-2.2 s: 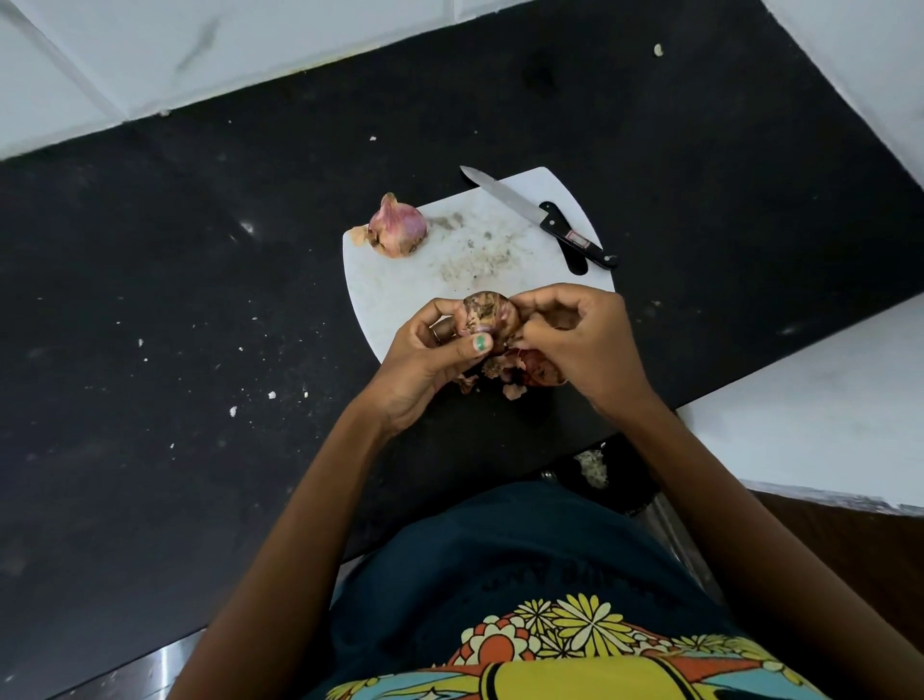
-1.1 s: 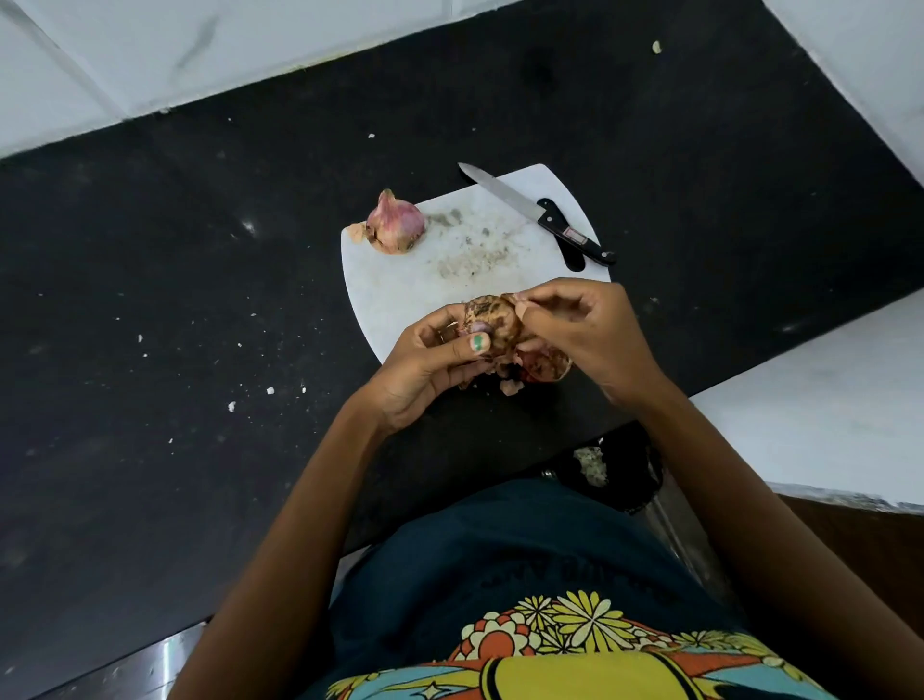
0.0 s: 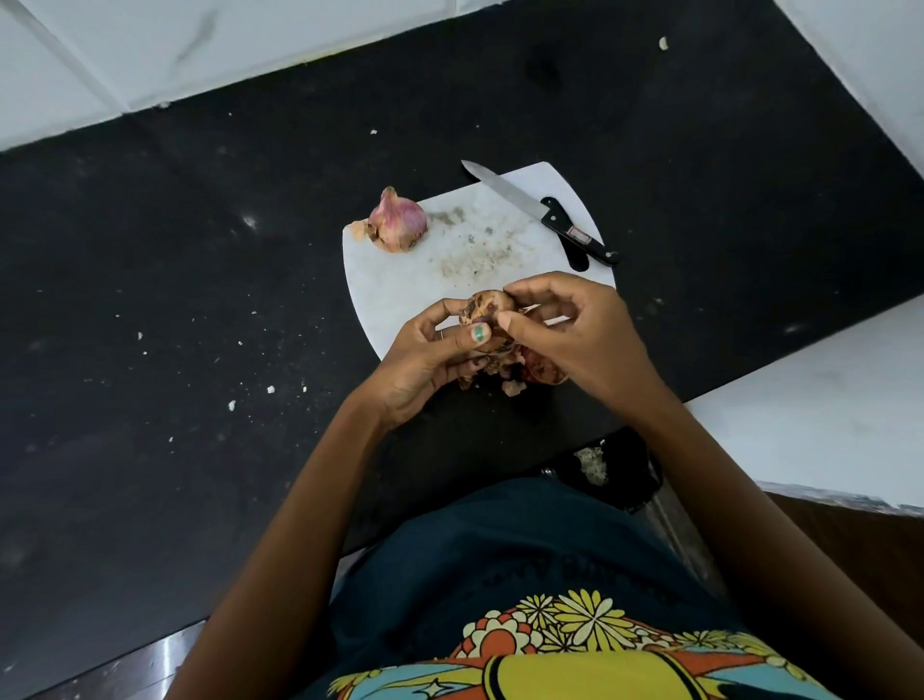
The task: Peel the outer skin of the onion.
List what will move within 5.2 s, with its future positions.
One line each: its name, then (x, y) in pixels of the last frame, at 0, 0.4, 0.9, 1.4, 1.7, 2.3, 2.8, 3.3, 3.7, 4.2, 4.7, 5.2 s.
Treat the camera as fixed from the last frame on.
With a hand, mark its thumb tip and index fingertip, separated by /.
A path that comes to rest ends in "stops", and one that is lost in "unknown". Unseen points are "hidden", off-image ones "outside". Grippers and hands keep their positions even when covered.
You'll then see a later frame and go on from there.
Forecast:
left hand: (485, 336)/(482, 319) (499, 348)/(491, 325) (491, 338)/(490, 314) (481, 328)/(483, 314) (481, 332)/(480, 316) (487, 328)/(481, 316) (484, 330)/(478, 318) (483, 340)/(489, 314) (473, 325)/(483, 303) (477, 323)/(477, 309) (480, 339)/(484, 310) (489, 332)/(486, 297)
right hand: (504, 314)/(504, 291) (503, 330)/(506, 306) (547, 295)/(541, 282) (511, 305)/(510, 293) (496, 316)/(505, 293) (524, 304)/(511, 295) (504, 305)/(502, 303) (542, 285)/(535, 287) (557, 307)/(548, 301) (520, 294)/(514, 295) (500, 321)/(503, 298) (504, 310)/(513, 306)

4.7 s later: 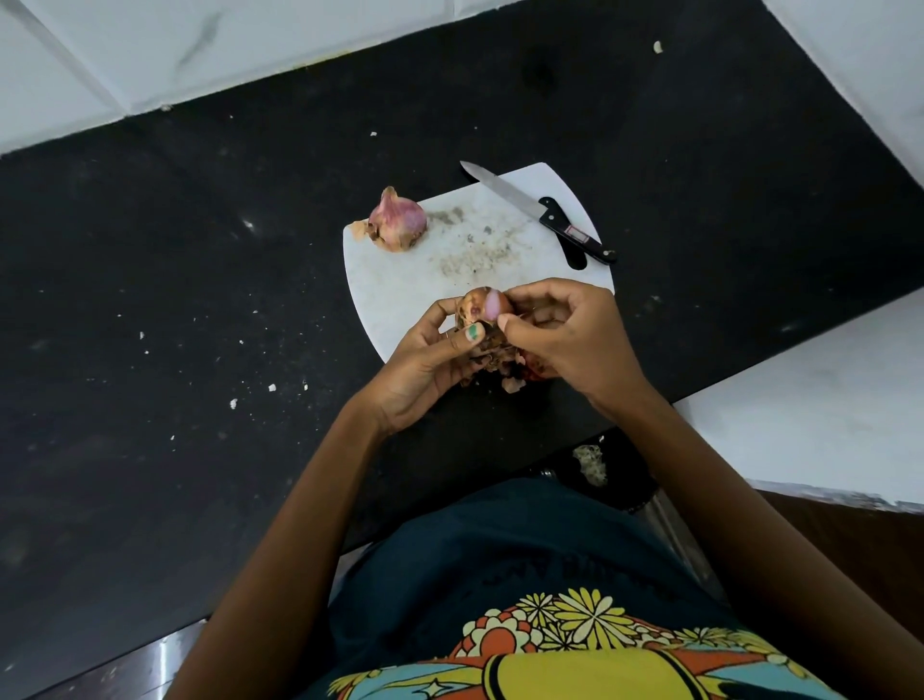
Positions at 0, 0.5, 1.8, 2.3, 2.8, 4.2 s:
left hand: (480, 335)/(484, 306) (490, 327)/(486, 294) (485, 336)/(486, 299) (478, 328)/(490, 299) (484, 327)/(503, 314) (489, 340)/(489, 312)
right hand: (500, 316)/(503, 294) (504, 306)/(513, 302) (502, 310)/(507, 310) (528, 299)/(523, 304) (543, 303)/(541, 303) (507, 318)/(503, 286)

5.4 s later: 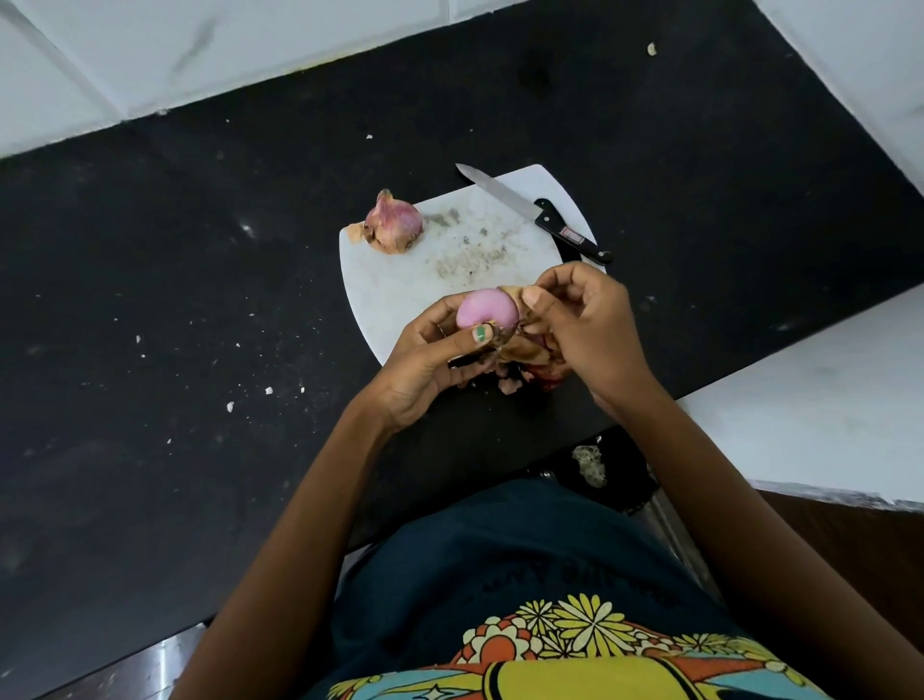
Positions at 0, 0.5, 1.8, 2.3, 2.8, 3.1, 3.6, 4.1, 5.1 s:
left hand: (487, 334)/(491, 304) (477, 328)/(490, 295) (492, 344)/(483, 312) (488, 345)/(482, 309) (501, 349)/(485, 307) (494, 345)/(495, 305) (492, 326)/(496, 297) (481, 320)/(491, 299) (489, 325)/(488, 290)
right hand: (527, 290)/(532, 290) (563, 289)/(566, 290) (516, 311)/(508, 298) (496, 314)/(506, 301) (535, 287)/(532, 288) (554, 304)/(546, 304) (527, 286)/(525, 291) (505, 309)/(508, 292) (518, 292)/(514, 281)

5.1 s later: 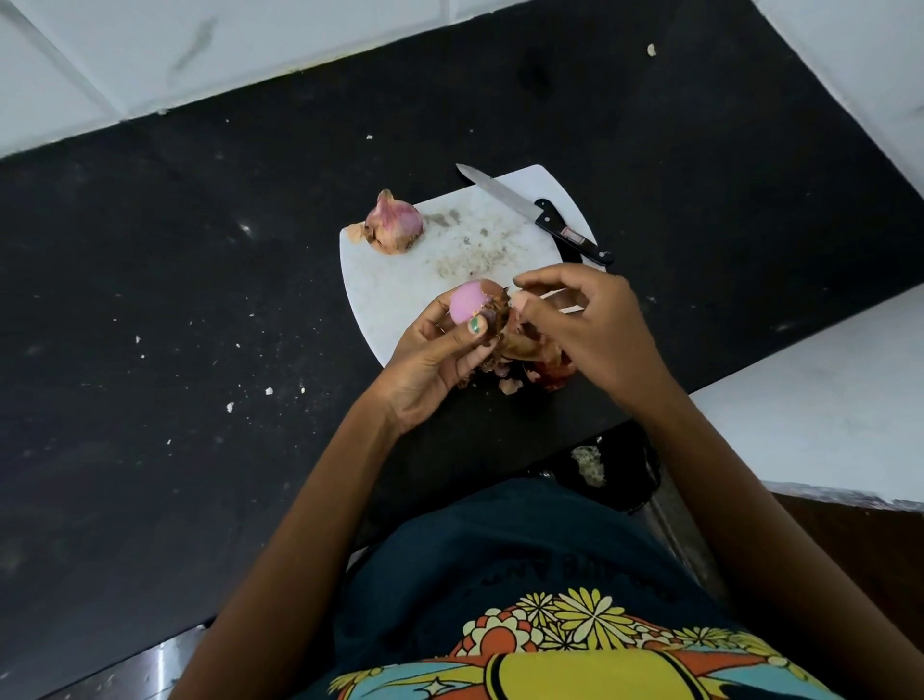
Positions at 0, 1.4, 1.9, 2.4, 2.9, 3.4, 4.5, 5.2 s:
small red onion: (479, 307) (485, 311) (488, 315) (494, 317) (493, 325) (489, 318) (493, 317) (488, 309)
left hand: (490, 326)/(489, 291) (492, 325)/(497, 299) (495, 333)/(495, 303) (494, 340)/(503, 305) (493, 349)/(507, 309) (491, 346)/(498, 305) (494, 346)/(495, 307) (494, 316)/(495, 307)
right hand: (519, 293)/(515, 282) (525, 315)/(510, 293) (537, 305)/(512, 289) (525, 306)/(516, 297) (521, 312)/(515, 307) (516, 306)/(523, 307) (505, 319)/(513, 302) (517, 301)/(505, 280)

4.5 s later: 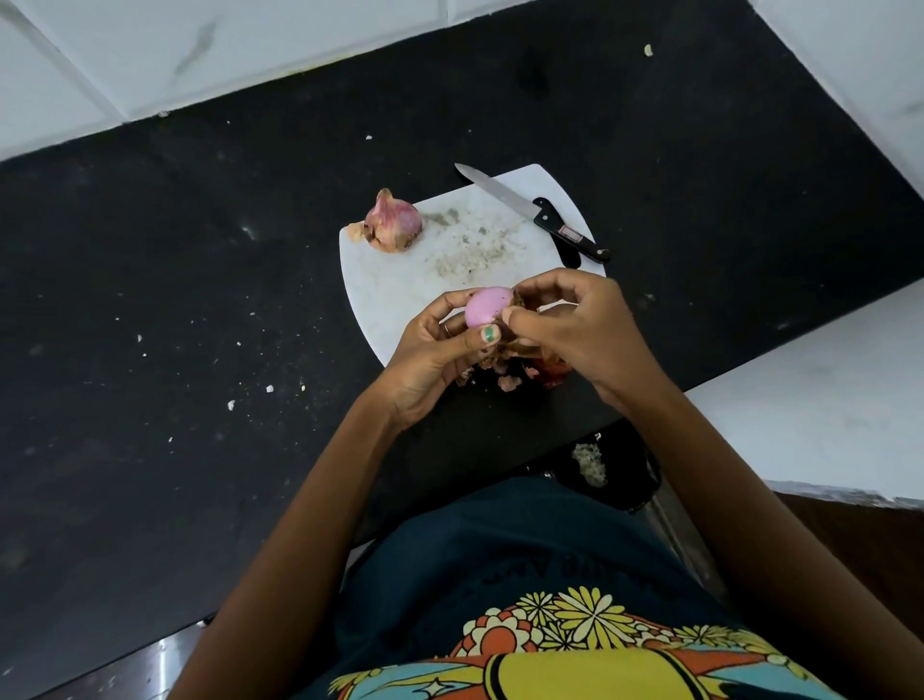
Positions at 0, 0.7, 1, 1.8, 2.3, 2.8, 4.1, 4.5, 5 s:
left hand: (492, 342)/(493, 304) (491, 311)/(493, 304) (489, 312)/(492, 308) (493, 331)/(483, 293) (498, 333)/(485, 293) (499, 334)/(488, 294) (499, 346)/(496, 305) (495, 338)/(494, 299) (502, 342)/(498, 304)
right hand: (503, 315)/(511, 298) (514, 296)/(503, 276) (506, 309)/(500, 295) (499, 299)/(515, 295) (532, 292)/(528, 291) (503, 306)/(508, 291) (525, 311)/(513, 295) (508, 310)/(515, 297) (542, 293)/(538, 292)

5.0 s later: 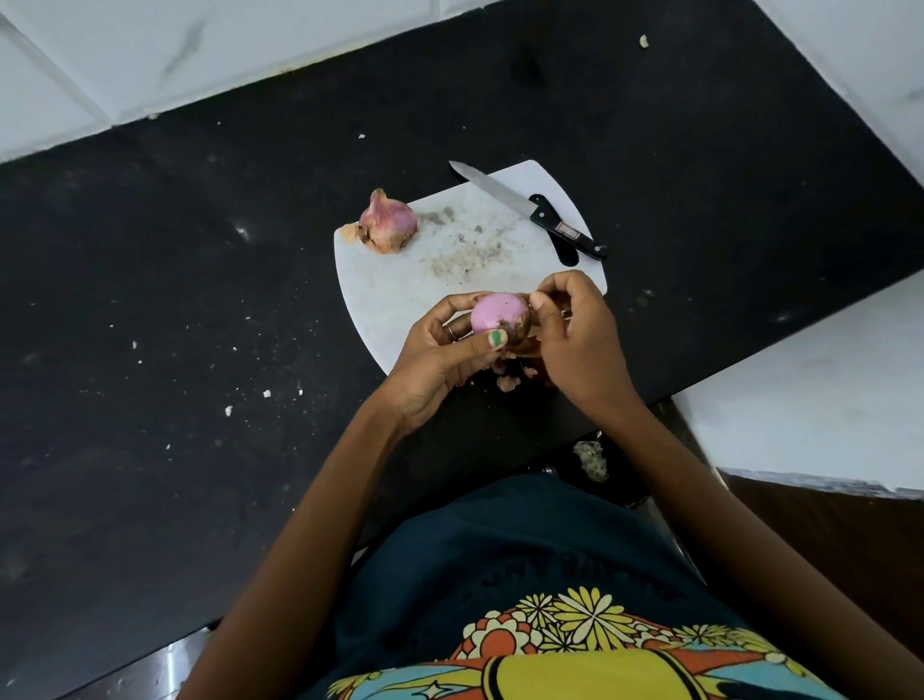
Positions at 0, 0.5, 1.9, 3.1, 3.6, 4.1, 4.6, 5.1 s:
left hand: (500, 344)/(495, 304) (491, 338)/(500, 309) (483, 335)/(492, 302) (482, 329)/(487, 299) (489, 330)/(488, 299) (483, 326)/(484, 297) (500, 333)/(493, 292) (506, 343)/(494, 300)
right hand: (540, 293)/(535, 292) (569, 295)/(567, 297) (515, 308)/(505, 293) (550, 301)/(536, 304) (498, 314)/(499, 288) (535, 297)/(518, 288) (515, 300)/(513, 297) (544, 288)/(535, 291)

